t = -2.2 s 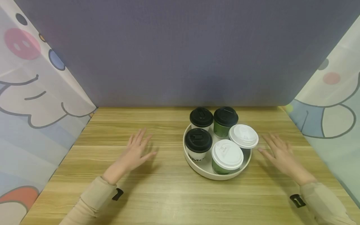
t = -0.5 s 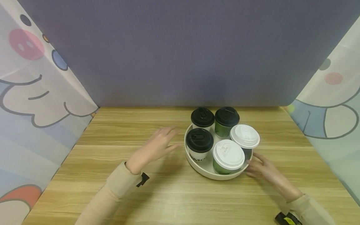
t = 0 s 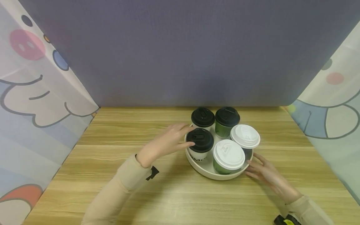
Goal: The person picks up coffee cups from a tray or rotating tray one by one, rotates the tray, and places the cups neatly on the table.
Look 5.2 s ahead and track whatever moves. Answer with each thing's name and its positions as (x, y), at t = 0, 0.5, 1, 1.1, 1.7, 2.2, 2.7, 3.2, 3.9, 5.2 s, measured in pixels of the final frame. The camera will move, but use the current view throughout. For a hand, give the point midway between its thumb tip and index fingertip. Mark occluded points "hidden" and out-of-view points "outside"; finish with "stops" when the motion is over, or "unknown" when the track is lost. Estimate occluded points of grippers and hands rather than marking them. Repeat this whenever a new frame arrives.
white coffee cup with black lid: (200, 145) (200, 145) (200, 145) (200, 145) (200, 145) (198, 139) (186, 128) (171, 123) (153, 120) (146, 121)
left hand: (195, 137) (207, 142) (210, 145) (210, 145) (209, 146) (207, 141) (192, 128) (175, 121) (156, 115) (147, 114)

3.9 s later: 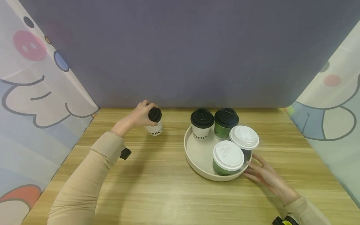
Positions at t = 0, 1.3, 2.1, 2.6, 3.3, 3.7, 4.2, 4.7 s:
white coffee cup with black lid: (153, 121) (146, 122) stops
left hand: (155, 116) (147, 115) (147, 115) (149, 116) (176, 137) (197, 155) (210, 173) (210, 177)
right hand: (254, 161) (254, 160) (254, 160) (254, 159) (258, 153) (258, 145) (255, 144) (253, 144)

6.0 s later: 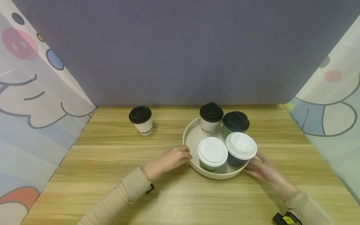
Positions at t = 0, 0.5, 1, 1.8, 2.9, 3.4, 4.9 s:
green coffee cup with white lid: (212, 155) (211, 154) (211, 154) (204, 151) (201, 148) stops
dark coffee cup with white lid: (240, 149) (239, 150) (240, 151) (235, 154) (231, 156) stops
left hand: (190, 163) (190, 162) (195, 167) (189, 161) (185, 150) (185, 138) (213, 150)
right hand: (252, 155) (251, 158) (250, 151) (252, 158) (249, 163) stops

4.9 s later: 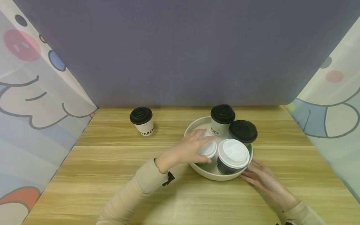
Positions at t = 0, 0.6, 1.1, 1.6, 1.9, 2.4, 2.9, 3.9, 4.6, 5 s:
green coffee cup with white lid: (202, 149) (202, 149) (196, 136) (181, 122) (173, 119) (166, 119) stops
left hand: (214, 151) (212, 151) (206, 138) (188, 121) (179, 116) (172, 115) (171, 115) (171, 114) (176, 122) (186, 139)

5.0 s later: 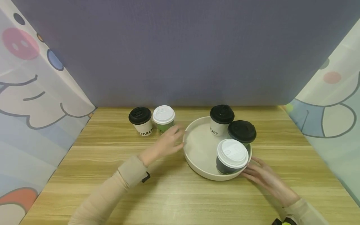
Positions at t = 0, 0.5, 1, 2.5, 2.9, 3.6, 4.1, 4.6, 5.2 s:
dark coffee cup with white lid: (232, 157) (232, 157) (232, 157) (221, 158) (217, 158) (215, 157) stops
left hand: (186, 139) (200, 166) (207, 176) (194, 167) (190, 163) (191, 165) (197, 170) (201, 174) (202, 173)
right hand: (252, 162) (254, 157) (256, 152) (252, 161) (249, 165) (250, 166) (254, 160) unknown

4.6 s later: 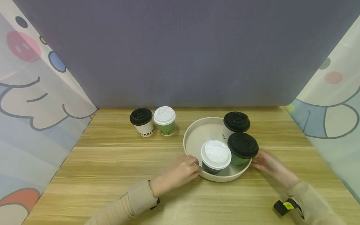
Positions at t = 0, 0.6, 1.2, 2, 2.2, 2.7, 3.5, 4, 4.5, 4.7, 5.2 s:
dark coffee cup with white lid: (215, 157) (215, 157) (210, 155) (202, 150) stops
left hand: (202, 175) (203, 174) (197, 170) (187, 159) (186, 157) (185, 155) (187, 134) (202, 138) (209, 146) (209, 148) (210, 150)

